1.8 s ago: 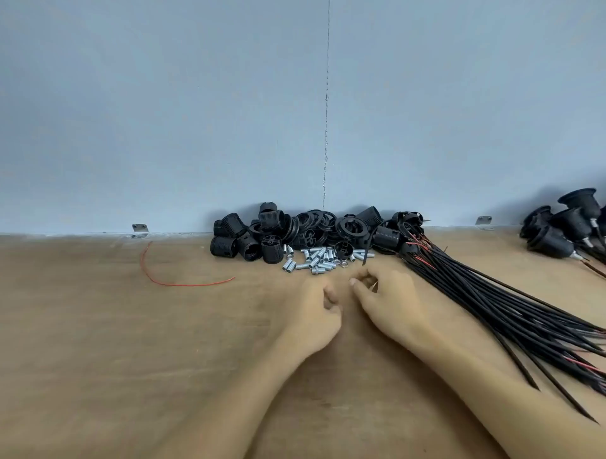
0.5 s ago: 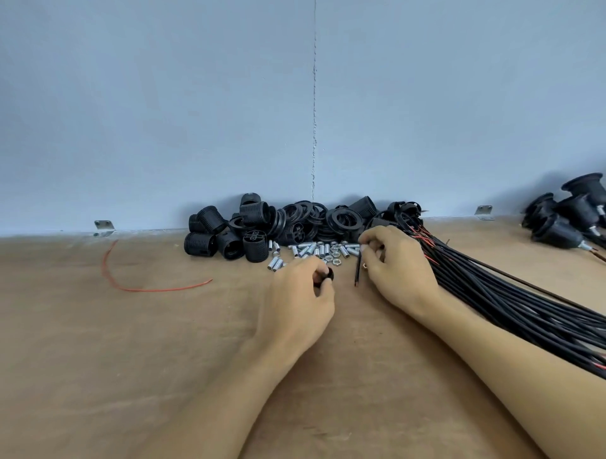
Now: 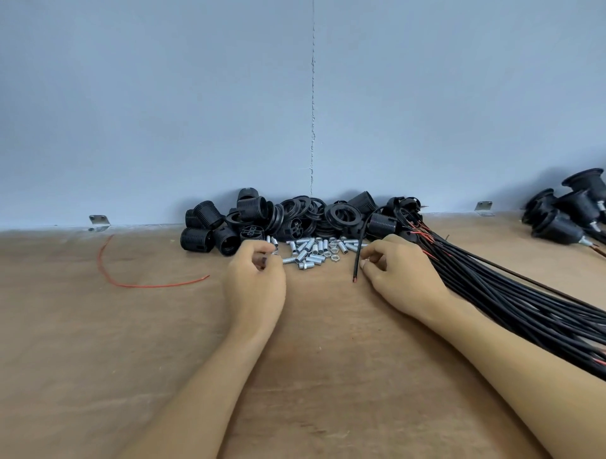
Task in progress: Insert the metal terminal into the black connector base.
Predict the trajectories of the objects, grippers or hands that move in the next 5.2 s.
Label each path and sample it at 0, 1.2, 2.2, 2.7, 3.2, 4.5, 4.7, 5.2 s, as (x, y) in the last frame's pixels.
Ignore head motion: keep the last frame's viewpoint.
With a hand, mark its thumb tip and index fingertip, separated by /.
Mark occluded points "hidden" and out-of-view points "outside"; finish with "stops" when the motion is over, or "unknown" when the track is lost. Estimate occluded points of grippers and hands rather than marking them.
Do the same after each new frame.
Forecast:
black connector base cap: (261, 261) (296, 253) (324, 268) stops
threaded metal terminal tube: hidden (313, 260) (334, 264) stops
left hand: (268, 259)/(277, 246) (290, 253)/(295, 241) (317, 261)/(318, 257) (321, 262)/(318, 255) stops
right hand: (364, 260)/(359, 257) (322, 258)/(320, 253) (337, 265)/(339, 259) (338, 260)/(341, 265) (340, 251)/(350, 278) (337, 268)/(340, 264) (339, 269)/(343, 261) (341, 257)/(346, 269)

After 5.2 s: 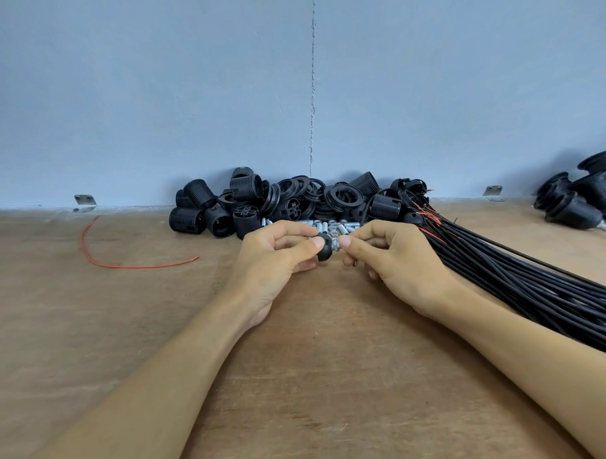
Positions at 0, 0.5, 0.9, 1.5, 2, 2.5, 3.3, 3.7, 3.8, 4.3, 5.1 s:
black connector base cap: (325, 247) (325, 244) (326, 245) (329, 244) (328, 244) (325, 252) (326, 252) (330, 251) (331, 249) (337, 241) (338, 240)
threaded metal terminal tube: (336, 243) (340, 243) (341, 243) (344, 241) (341, 280) (341, 280) (339, 254) (342, 247) (342, 245) (351, 238) (356, 240)
left hand: (321, 241)/(318, 234) (321, 241)/(318, 233) (322, 242)/(319, 232) (325, 241)/(324, 232) (323, 240)/(322, 233) (322, 248)/(320, 239) (323, 250)/(323, 235) (332, 256)/(324, 238) (332, 251)/(325, 233) (344, 253)/(334, 225) (344, 257)/(335, 226)
right hand: (341, 236)/(346, 249) (344, 226)/(349, 259) (345, 225)/(352, 260) (346, 222)/(352, 264) (343, 236)/(342, 248) (317, 292)/(336, 271) (341, 259)/(339, 250) (346, 245)/(340, 241) (346, 244)/(342, 238) (350, 221)/(361, 248) (358, 215)/(356, 250)

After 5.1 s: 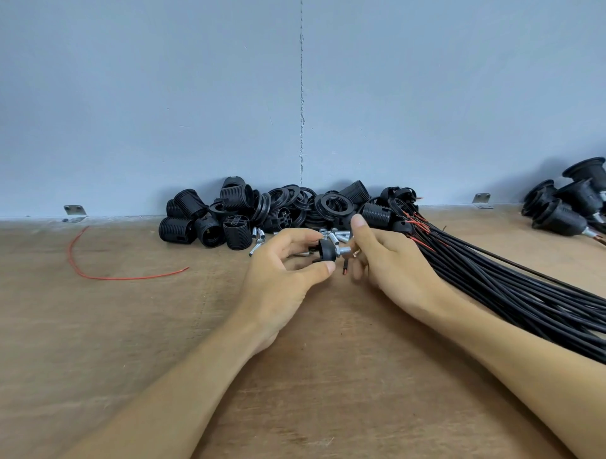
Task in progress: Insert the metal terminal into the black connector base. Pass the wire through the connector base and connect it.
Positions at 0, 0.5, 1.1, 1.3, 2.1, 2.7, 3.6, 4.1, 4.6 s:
black connector base cap: (327, 250) (328, 252) (330, 253) (333, 256) (304, 248) (315, 253) (325, 260) (322, 260) (327, 259)
threaded metal terminal tube: (344, 250) (341, 253) (343, 252) (346, 258) hidden hidden (314, 272) stops
black cable with red and black leads: (346, 265) (346, 265) (346, 265) (346, 265) (365, 223) (379, 193) (361, 160) (408, 199) (443, 206)
left hand: (333, 267)/(324, 236) (335, 270)/(326, 239) (333, 260)/(326, 242) (337, 274)/(330, 244) (327, 254)/(312, 223) (334, 265)/(330, 245) (343, 275)/(341, 241) (341, 277)/(337, 244) (349, 273)/(351, 245)
right hand: (346, 224)/(345, 259) (343, 230)/(350, 269) (343, 241)/(348, 260) (344, 237)/(360, 272) (340, 258)/(332, 254) (366, 225)/(359, 212) (348, 237)/(340, 230) (341, 241)/(337, 242) (333, 245)/(336, 253)

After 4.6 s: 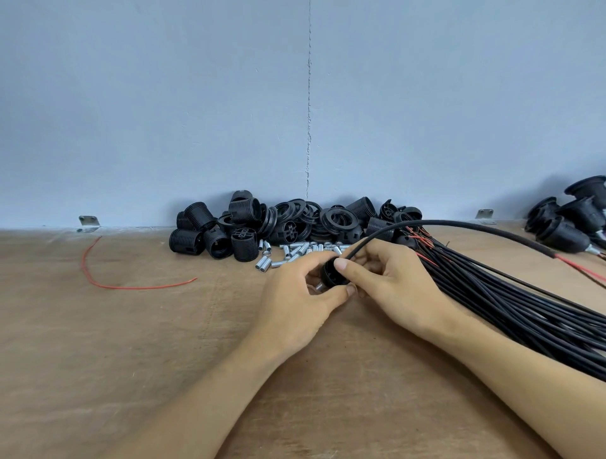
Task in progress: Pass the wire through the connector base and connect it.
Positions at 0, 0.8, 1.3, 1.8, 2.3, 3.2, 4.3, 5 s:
black connector base cap: (332, 273) (336, 275) (353, 271) (360, 273) (339, 259) (302, 244) (323, 262) (339, 275)
threaded metal terminal tube: (320, 287) (337, 292) (349, 296) (356, 292) (342, 277) (316, 247) (337, 257) hidden
black cable with red and black leads: (445, 223) (381, 215) (366, 217) (346, 211) (290, 203) (353, 244) (388, 248) (418, 267)
left hand: (353, 287)/(356, 260) (353, 280)/(352, 249) (363, 270)/(367, 261) (355, 265)/(367, 251) (334, 260)/(342, 243) (299, 242)/(286, 241) (327, 274)/(311, 254) (330, 276)/(329, 262)
right hand: (338, 259)/(341, 267) (349, 235)/(334, 258) (347, 243)/(332, 249) (349, 236)/(324, 241) (335, 276)/(322, 229) (396, 248)/(383, 234) (374, 250)/(387, 252) (344, 280)/(326, 255)

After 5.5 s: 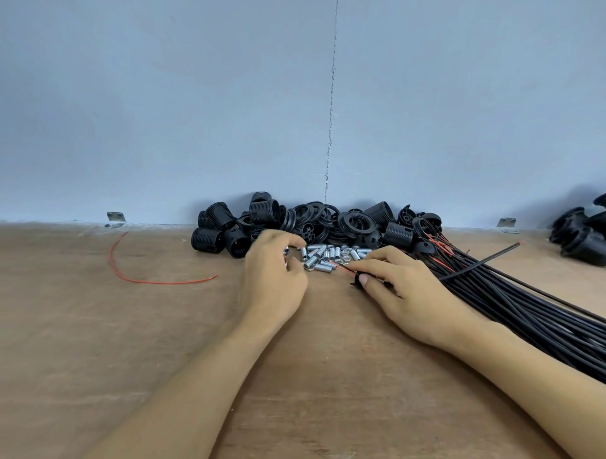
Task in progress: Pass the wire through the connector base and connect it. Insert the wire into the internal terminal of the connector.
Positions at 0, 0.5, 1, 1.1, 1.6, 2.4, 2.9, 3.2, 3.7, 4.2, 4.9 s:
black connector base cap: (362, 281) (363, 281) (363, 281) (363, 281) (362, 282) (394, 284) (399, 297) (398, 301) (398, 291) (399, 290) (399, 284)
black cable with red and black leads: (443, 278) (444, 278) (446, 278) (445, 278) (445, 278) (466, 275) (464, 278) (463, 279) stops
black threaded socket body: (261, 237) (275, 250) (274, 248) (275, 249) (271, 250) (342, 280) (339, 277) (339, 279) (343, 282) stops
left hand: (286, 260)/(306, 242) (275, 259)/(275, 234) (268, 258)/(267, 224) (271, 259)/(274, 228) (273, 266)/(274, 235) (354, 290)/(349, 262) (348, 291)/(344, 262) (346, 290)/(344, 264) (342, 292)/(352, 267) (340, 295)/(356, 267) (352, 297)/(357, 267)
right hand: (362, 276)/(346, 264) (363, 276)/(348, 264) (364, 279)/(348, 267) (363, 279)/(348, 268) (363, 279)/(349, 269) (370, 261)/(380, 278) (363, 273)/(365, 275) (361, 284)/(370, 294) (367, 290)/(370, 295) (368, 292)/(370, 295) (360, 280)/(369, 291)

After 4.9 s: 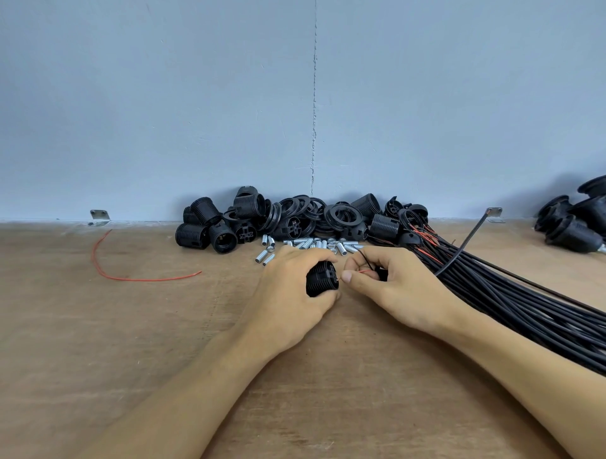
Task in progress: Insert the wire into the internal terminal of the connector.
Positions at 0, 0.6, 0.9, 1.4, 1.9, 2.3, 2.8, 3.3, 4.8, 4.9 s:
black connector base cap: (382, 274) (375, 279) (378, 278) (379, 275) (378, 279) (375, 279) (376, 286) (374, 282) (373, 299) (373, 299)
black cable with red and black leads: (440, 272) (435, 275) (440, 281) (440, 280) (438, 281) (437, 285) (442, 282) (436, 287) (443, 274) (442, 274)
left hand: (336, 289)/(340, 259) (348, 288)/(340, 253) (347, 291)/(341, 255) (344, 288)/(332, 269) (347, 289)/(335, 273) (345, 290)/(336, 271) (344, 291)/(330, 268) (345, 289)/(327, 275) (334, 283)/(331, 260) (333, 282)/(332, 260)

